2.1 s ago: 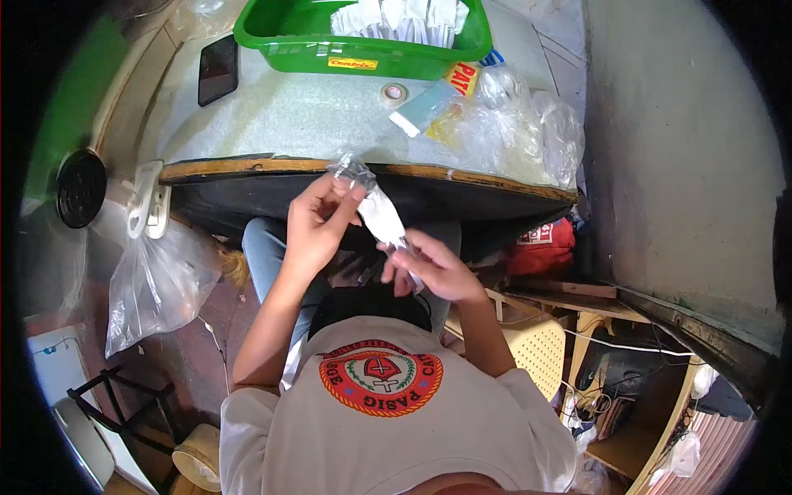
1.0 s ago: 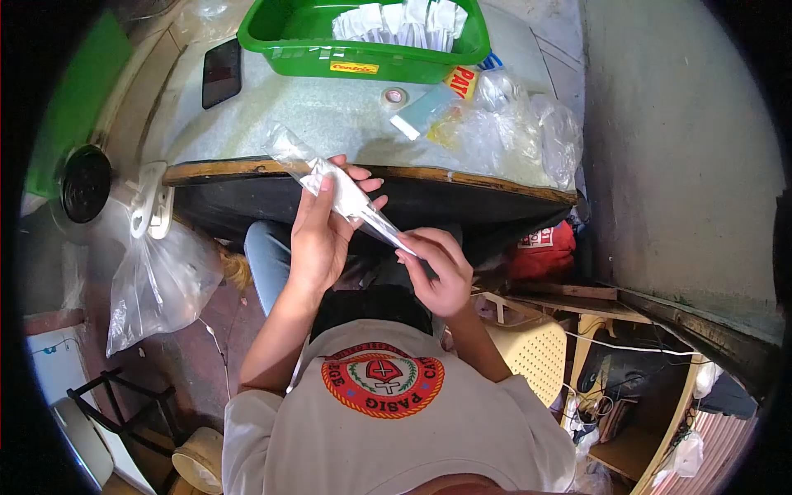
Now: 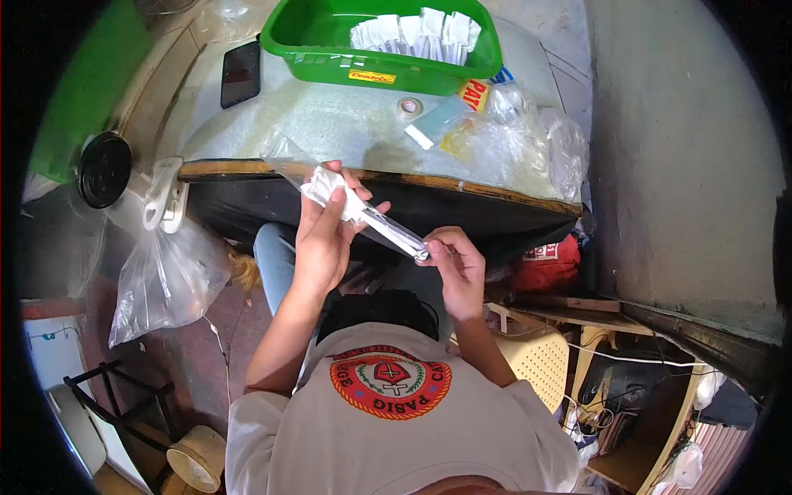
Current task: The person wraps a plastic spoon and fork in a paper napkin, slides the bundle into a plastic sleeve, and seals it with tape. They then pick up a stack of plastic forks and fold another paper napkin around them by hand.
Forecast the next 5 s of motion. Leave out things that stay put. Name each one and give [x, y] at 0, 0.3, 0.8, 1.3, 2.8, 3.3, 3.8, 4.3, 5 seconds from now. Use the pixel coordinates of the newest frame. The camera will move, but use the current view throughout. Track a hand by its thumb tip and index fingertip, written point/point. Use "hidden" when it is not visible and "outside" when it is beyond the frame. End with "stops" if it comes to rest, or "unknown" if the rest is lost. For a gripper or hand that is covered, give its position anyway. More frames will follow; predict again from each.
napkin-wrapped cutlery in clear plastic sleeve: [358, 210] [353, 212] [358, 208] [357, 203] [378, 210] [388, 217] [387, 212] [398, 215] [416, 225]
left hand: [340, 193]/[340, 163] [337, 195]/[337, 167] [343, 190]/[344, 161] [340, 189]/[339, 158] [318, 175]/[338, 160] [342, 194]/[360, 188] [337, 201]/[353, 191] [347, 203]/[358, 191] [395, 234]/[389, 212]
right hand: [431, 243]/[425, 241] [439, 235]/[430, 235] [425, 245]/[424, 233] [415, 250]/[422, 234] [441, 240]/[446, 229] [452, 238]/[468, 221] [445, 236]/[453, 223] [451, 231]/[450, 225] [475, 225]/[476, 236]

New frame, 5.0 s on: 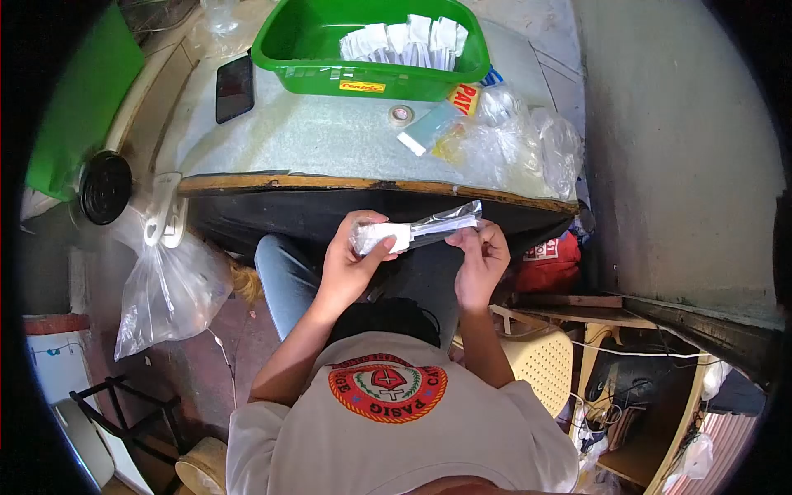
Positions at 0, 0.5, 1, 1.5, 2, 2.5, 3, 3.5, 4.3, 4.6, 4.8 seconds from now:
napkin-wrapped cutlery in clear plastic sleeve: [411, 231] [407, 235] [410, 235] [403, 230] [401, 231] [398, 240] [394, 233] [395, 230] stops
left hand: [390, 241]/[384, 219] [386, 243]/[377, 223] [390, 244]/[382, 224] [382, 236]/[375, 216] [380, 240]/[370, 217] [371, 237]/[371, 219] [320, 208]/[322, 210] [324, 206]/[314, 203] [317, 207]/[324, 205] [319, 204]/[323, 201] [326, 202]/[326, 197]
right hand: [470, 228]/[471, 238] [467, 230]/[469, 221] [473, 234]/[472, 229] [469, 222]/[461, 215] [464, 224]/[457, 210] [458, 223]/[444, 223] [466, 231]/[455, 227] stops

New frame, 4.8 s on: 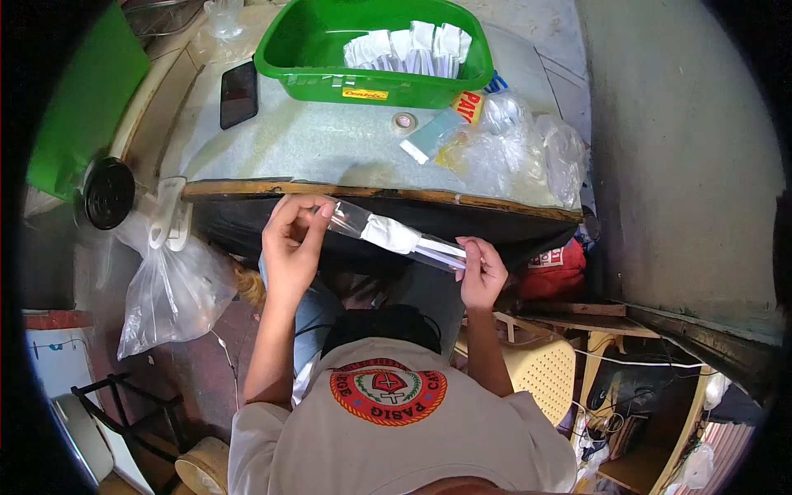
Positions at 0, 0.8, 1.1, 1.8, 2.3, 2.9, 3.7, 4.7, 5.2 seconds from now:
napkin-wrapped cutlery in clear plastic sleeve: [400, 238] [396, 273] [383, 277] [389, 255] [390, 267] [394, 249] [362, 271] [378, 262] [379, 265]
left hand: [327, 211]/[327, 206] [411, 248]/[416, 240] [410, 251]/[415, 243] [394, 260]/[389, 230] [391, 261]/[391, 246] [361, 254]/[364, 239] [365, 256]/[364, 220] [373, 261]/[399, 243] [382, 302]/[396, 246]
right hand: [470, 244]/[462, 238] [397, 255]/[401, 235] [394, 259]/[396, 241] [403, 242]/[403, 237] [407, 238]/[405, 232] [405, 244]/[400, 229] [360, 357]/[342, 342] [376, 286]/[369, 275] [381, 278]/[380, 252]

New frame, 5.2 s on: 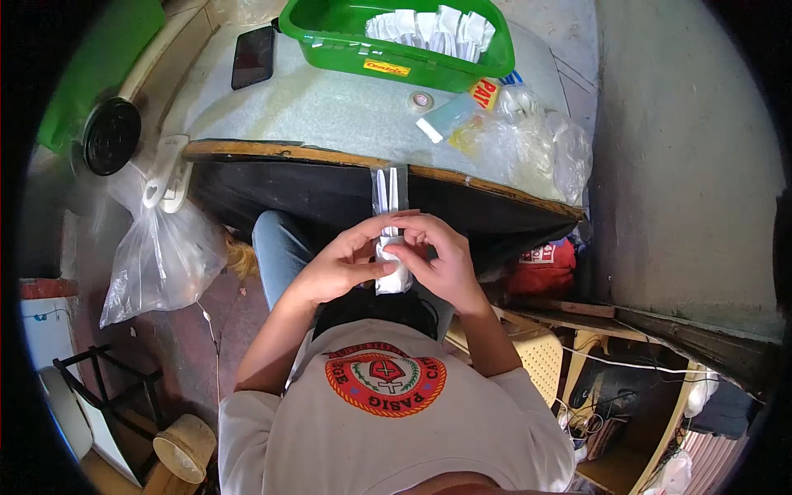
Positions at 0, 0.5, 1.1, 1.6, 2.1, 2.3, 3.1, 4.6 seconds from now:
napkin-wrapped cutlery in clear plastic sleeve: [391, 235] [389, 234] [391, 229] [401, 215] [389, 216] [370, 211] [348, 214] [379, 202]
left hand: [392, 274]/[410, 218] [388, 269]/[406, 200] [389, 261]/[383, 180] [389, 250]/[395, 237] [367, 241]/[372, 240] [348, 239]/[349, 238] [328, 244]/[330, 245] [355, 226]/[358, 228]
right hand: [392, 249]/[394, 222] [403, 238]/[414, 216] [397, 248]/[403, 238] [401, 240]/[405, 233] [389, 230]/[397, 222] [444, 138]/[447, 135] [436, 65]/[427, 69] [446, 67]/[447, 81]

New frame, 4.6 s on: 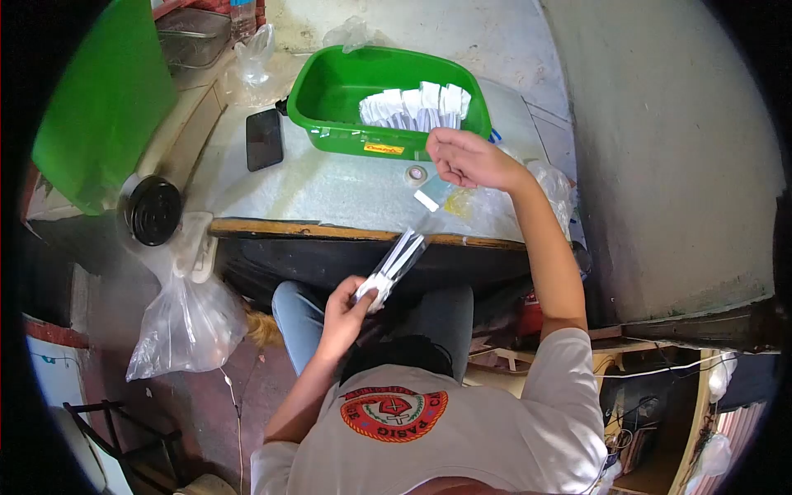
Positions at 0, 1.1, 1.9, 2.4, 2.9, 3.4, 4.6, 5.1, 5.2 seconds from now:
napkin-wrapped cutlery in clear plastic sleeve: [392, 269] [460, 229] [460, 231] [456, 232] stops
left hand: [374, 291]/[376, 292] [457, 231]/[459, 227] [458, 230]/[459, 226] [457, 232]/[457, 228] stops
right hand: [434, 151]/[437, 163] [476, 227]/[481, 228] [480, 229]/[484, 228] [477, 229]/[478, 228] [475, 228]/[474, 225] [475, 232]/[474, 229] [472, 232]/[472, 228] [478, 232]/[481, 228] [478, 232]/[481, 228]

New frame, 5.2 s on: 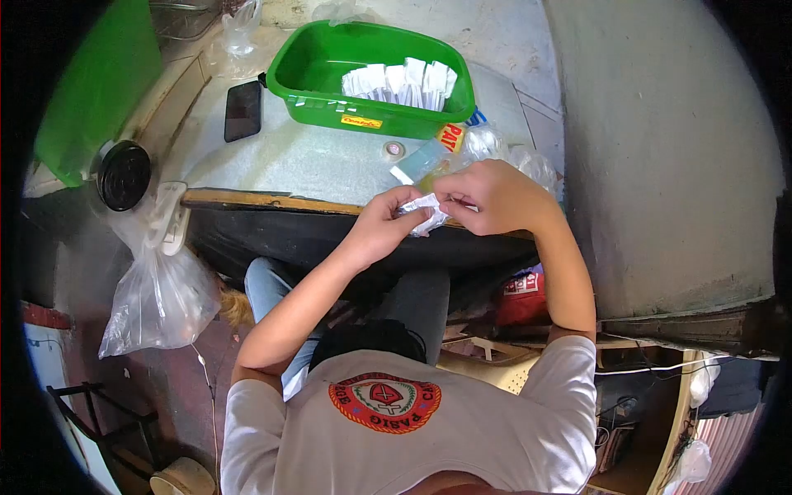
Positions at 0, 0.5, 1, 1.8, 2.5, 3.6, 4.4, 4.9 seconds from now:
napkin-wrapped cutlery in clear plastic sleeve: [427, 212] [428, 213] [430, 213] [426, 214] [424, 218] [421, 249] [416, 249] [425, 246]
left hand: [429, 212]/[431, 209] [428, 216]/[432, 213] [427, 215]/[427, 212] [427, 215]/[430, 212] [422, 223]/[425, 219] [411, 257]/[414, 253] stops
right hand: [451, 207]/[454, 203] [448, 210]/[456, 204] [449, 207]/[457, 202] [446, 209]/[448, 205] [441, 214]/[449, 207] [430, 263]/[450, 248] [434, 251]/[446, 244] [442, 239]/[452, 223]

